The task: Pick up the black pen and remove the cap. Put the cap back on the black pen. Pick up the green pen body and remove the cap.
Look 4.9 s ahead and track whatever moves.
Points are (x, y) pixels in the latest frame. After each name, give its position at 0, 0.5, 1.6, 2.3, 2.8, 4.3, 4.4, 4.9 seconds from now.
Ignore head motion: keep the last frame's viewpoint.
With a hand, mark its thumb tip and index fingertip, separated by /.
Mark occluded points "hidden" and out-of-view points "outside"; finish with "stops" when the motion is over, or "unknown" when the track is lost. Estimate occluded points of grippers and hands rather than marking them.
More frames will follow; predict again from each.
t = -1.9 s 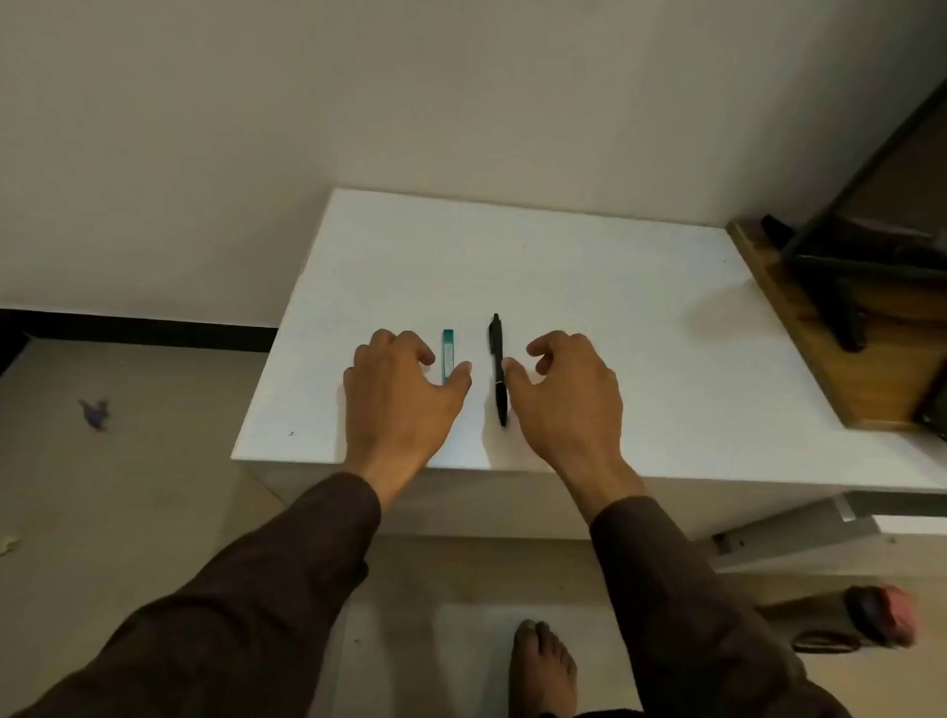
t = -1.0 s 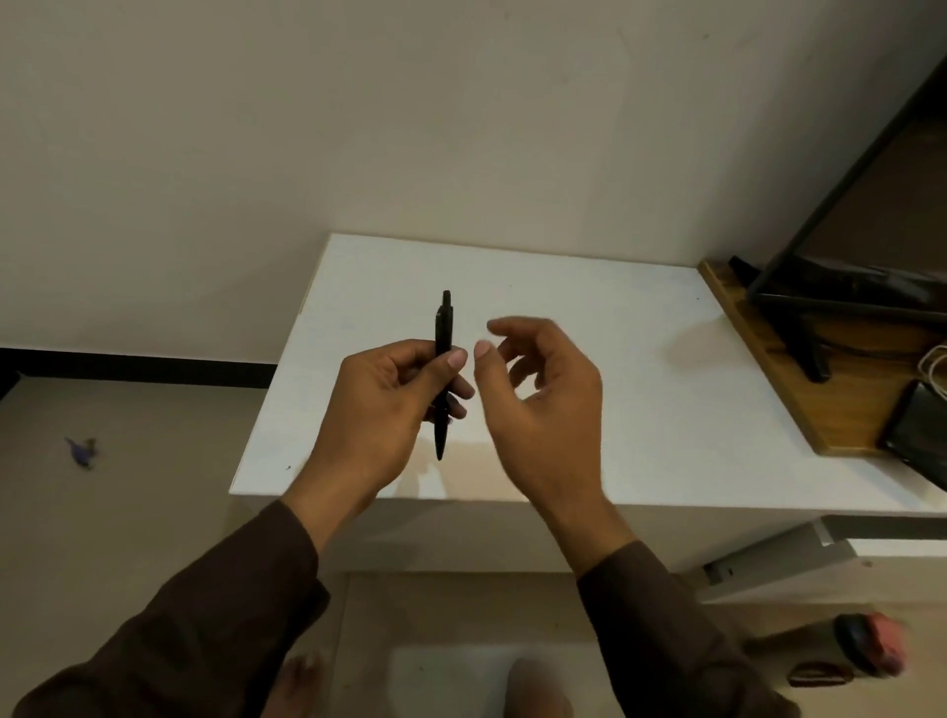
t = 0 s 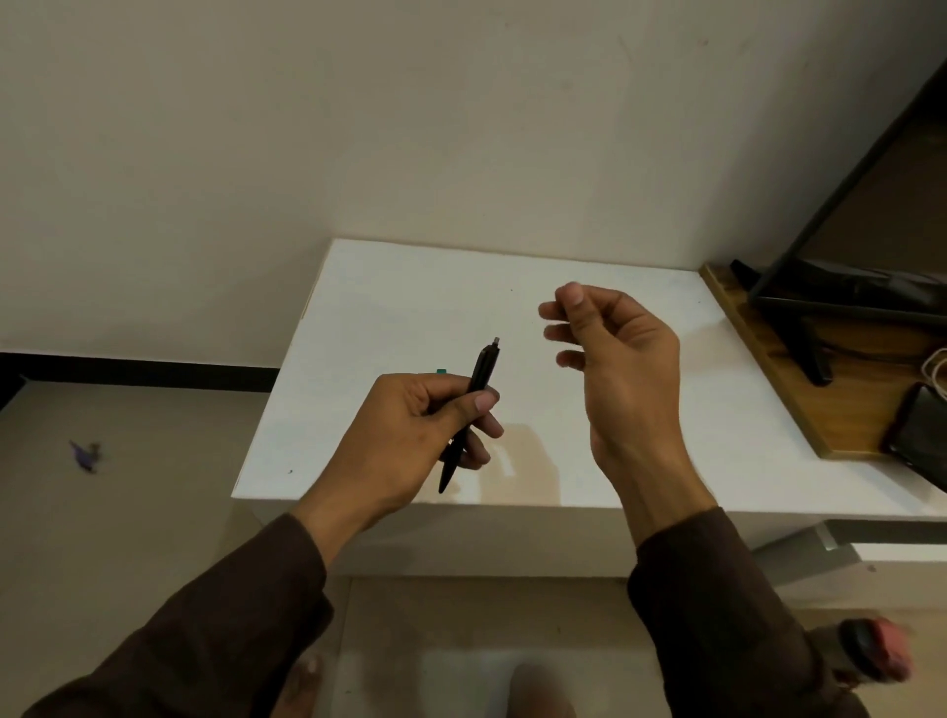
black mechanical pencil: (468, 417) (458, 415) (457, 422) (459, 424) (458, 428) (507, 414) (504, 392) (504, 392)
tiny pencil eraser: (496, 340) (482, 341) (490, 352) (499, 350) hidden hidden hidden (548, 412)
small green lead case cap: (441, 372) (441, 372) (441, 372) (441, 372) (441, 372) (441, 372) (441, 372) (422, 382)
left hand: (480, 397)/(495, 403) (469, 395)/(483, 393) (472, 401)/(489, 396) (473, 401)/(492, 401) (476, 405)/(482, 409) (410, 399)/(410, 394) (405, 395)/(405, 393) (404, 389)/(407, 400)
right hand: (578, 289)/(561, 295) (568, 393)/(570, 401) (499, 349)/(490, 357) (512, 336)/(506, 349) (556, 404)/(558, 413) (508, 405)/(521, 422) (493, 389)/(509, 401) (439, 401)/(453, 416)

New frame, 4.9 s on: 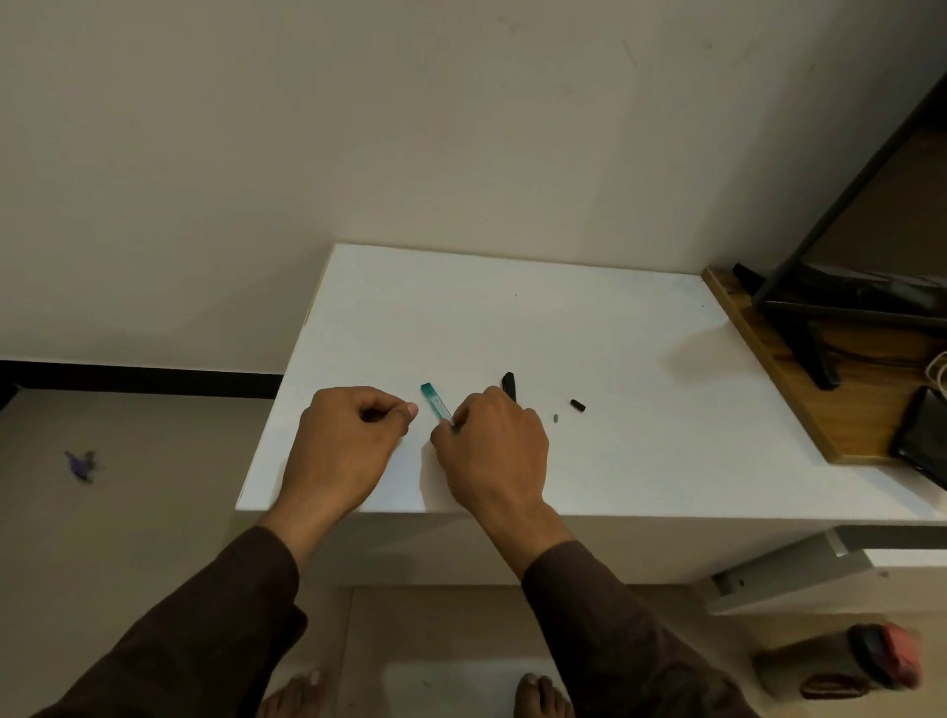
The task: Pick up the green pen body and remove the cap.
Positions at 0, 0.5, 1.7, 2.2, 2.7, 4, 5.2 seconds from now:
translucent green lead case: (442, 412) (452, 372) (484, 398) (487, 381) (487, 374) (480, 380) (493, 371)
small green lead case cap: (428, 389) (443, 348) hidden (398, 429) stops
left hand: (409, 397)/(413, 408) (450, 379)/(462, 382) (405, 402)/(413, 410) (401, 391)/(401, 379) (440, 381)/(454, 372) (451, 393)/(463, 385) (434, 354)/(444, 351)
right hand: (444, 409)/(458, 424) (451, 384)/(461, 384) (477, 379)/(472, 372) (487, 379)/(486, 365) (483, 374)/(473, 356) (479, 380)/(465, 365) (494, 367)/(474, 348)

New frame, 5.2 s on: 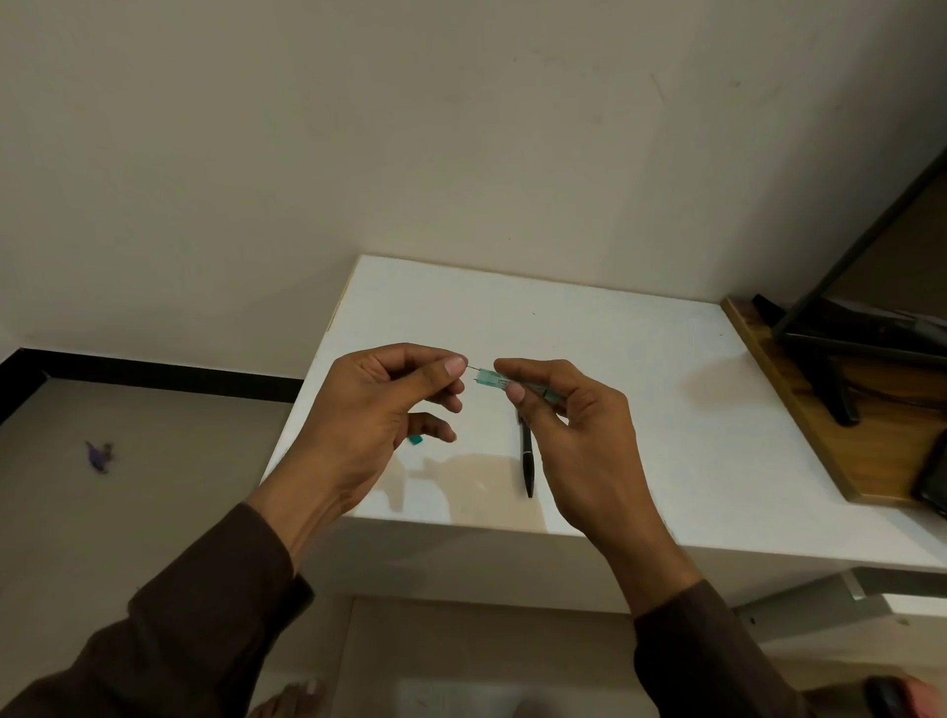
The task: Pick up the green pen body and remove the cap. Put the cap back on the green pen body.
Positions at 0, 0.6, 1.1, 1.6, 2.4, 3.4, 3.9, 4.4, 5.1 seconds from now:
translucent green lead case: (513, 386) (505, 399) (482, 391) (402, 345) (425, 361) (483, 389) (474, 385) (479, 377) (446, 428)
small green lead case cap: (414, 440) (414, 440) (414, 440) (414, 440) (476, 355) (505, 363) (494, 360) (495, 343) (452, 401)
thin pencil lead: (472, 369) (451, 357) (483, 433) (415, 394) (438, 412) (476, 439) (472, 434) (454, 428) (403, 409)
left hand: (457, 367)/(467, 365) (425, 352)/(435, 355) (472, 416)/(477, 419) (398, 382)/(407, 379) (422, 395)/(428, 397) (463, 423)/(468, 419) (458, 415)/(461, 413) (437, 414)/(447, 420) (388, 395)/(392, 402)
right hand: (514, 383)/(496, 363) (510, 397)/(506, 382) (487, 392)/(492, 376) (451, 410)/(443, 406) (481, 359)/(482, 354) (516, 364)/(507, 360) (506, 365)/(496, 355) (492, 360)/(496, 354) (461, 414)/(457, 414)

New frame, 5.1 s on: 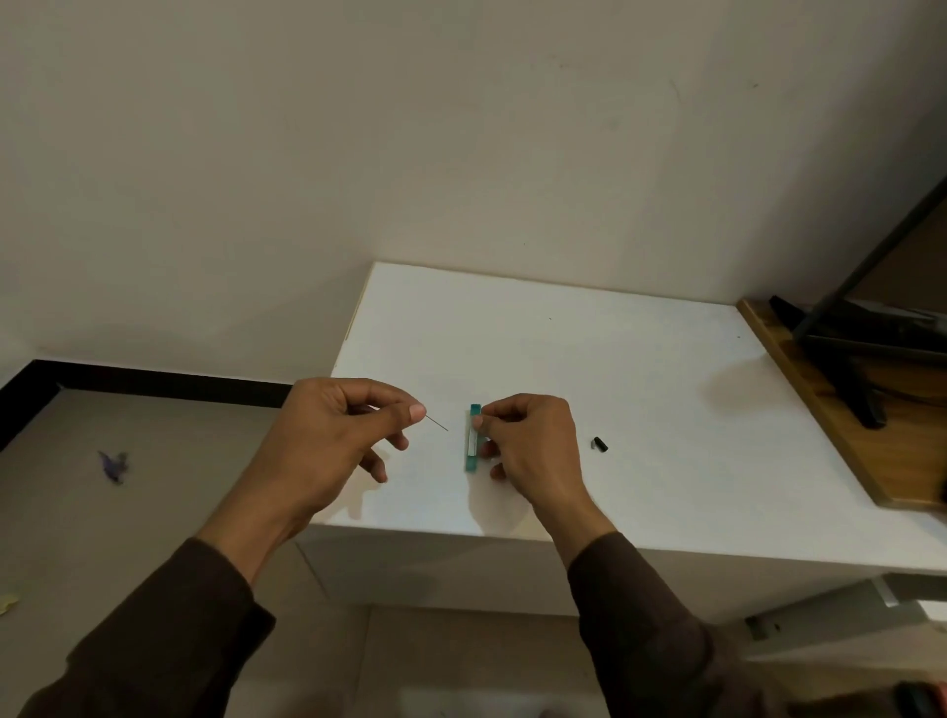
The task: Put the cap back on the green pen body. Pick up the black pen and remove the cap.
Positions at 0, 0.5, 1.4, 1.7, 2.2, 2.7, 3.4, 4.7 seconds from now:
black mechanical pencil: (564, 458) (564, 458) (564, 458) (564, 458) (584, 447) (587, 386) (609, 361) (626, 351)
thin pencil lead: (431, 419) (466, 417) (555, 403) (622, 393) (643, 395) (631, 369) (608, 317) hidden
left hand: (415, 406)/(420, 412) (453, 404)/(454, 416) (492, 401)/(495, 423) (550, 435)/(538, 456) (558, 437)/(547, 457) (524, 390)/(533, 358) (535, 380)/(556, 368) (540, 379)/(566, 363)
right hand: (484, 422)/(480, 422) (589, 404)/(584, 405) (552, 415)/(552, 389) (625, 406)/(627, 385) (641, 405)/(644, 384) (661, 344)/(667, 326) (648, 305)/(654, 292) (624, 312)/(633, 302)

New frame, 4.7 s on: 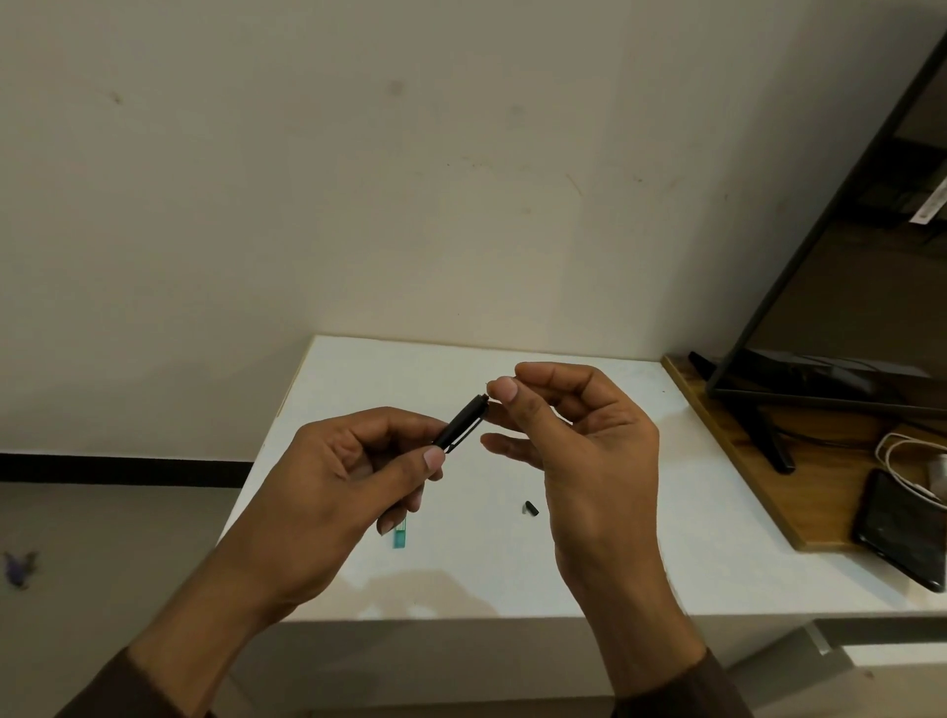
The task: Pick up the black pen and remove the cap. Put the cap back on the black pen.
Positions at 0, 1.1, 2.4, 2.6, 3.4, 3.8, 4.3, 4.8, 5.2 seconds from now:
tiny pencil eraser: (524, 511) (524, 511) (524, 511) (519, 497) (487, 409) (478, 402) (478, 409) hidden hidden
left hand: (431, 457)/(459, 439) (432, 457)/(460, 440) (425, 458)/(449, 450) (422, 458)/(445, 450) (418, 459)/(439, 449) (418, 458)/(439, 443) (421, 461)/(441, 449) (422, 464)/(443, 451) (426, 471)/(447, 456)
right hand: (508, 388)/(517, 378) (506, 395)/(493, 393) (540, 495)/(528, 493) (532, 493)/(518, 492) (503, 401)/(499, 399) (495, 397)/(482, 401) (493, 402)/(480, 410) (492, 405)/(481, 416) (494, 415)/(484, 426)

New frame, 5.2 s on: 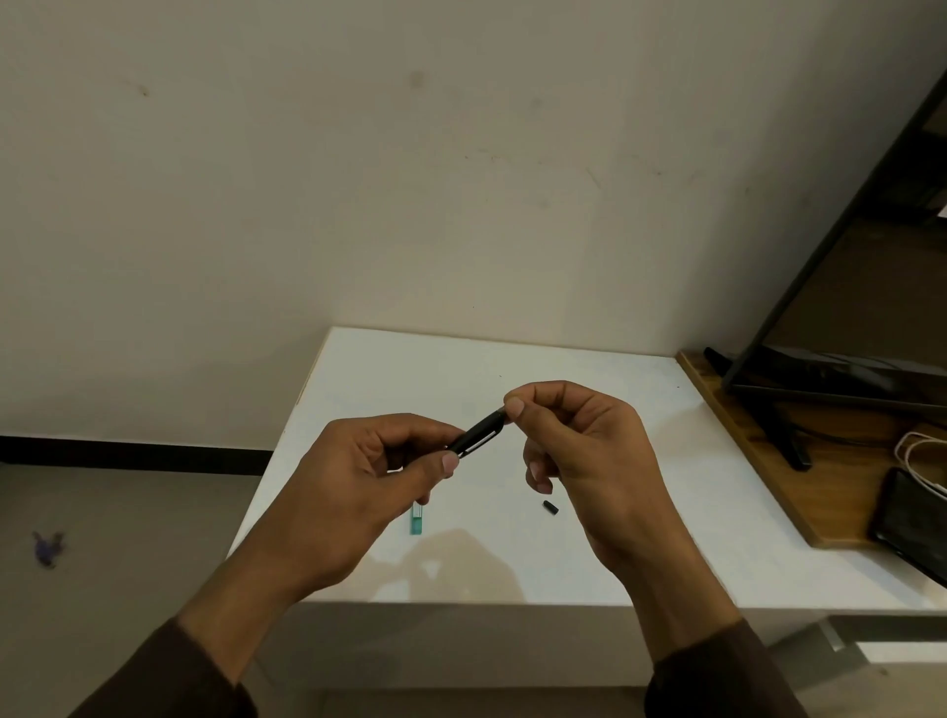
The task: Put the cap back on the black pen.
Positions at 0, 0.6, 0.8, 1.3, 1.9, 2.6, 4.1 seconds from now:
small black pencil cap: (550, 506) (550, 506) (550, 506) (550, 506) (550, 506) (548, 505) (487, 417)
right hand: (513, 404)/(504, 414) (517, 398)/(504, 412) (513, 395)/(503, 413) (513, 398)/(502, 412) (504, 409)/(499, 424) (547, 501)/(551, 490) (498, 414)/(490, 406)

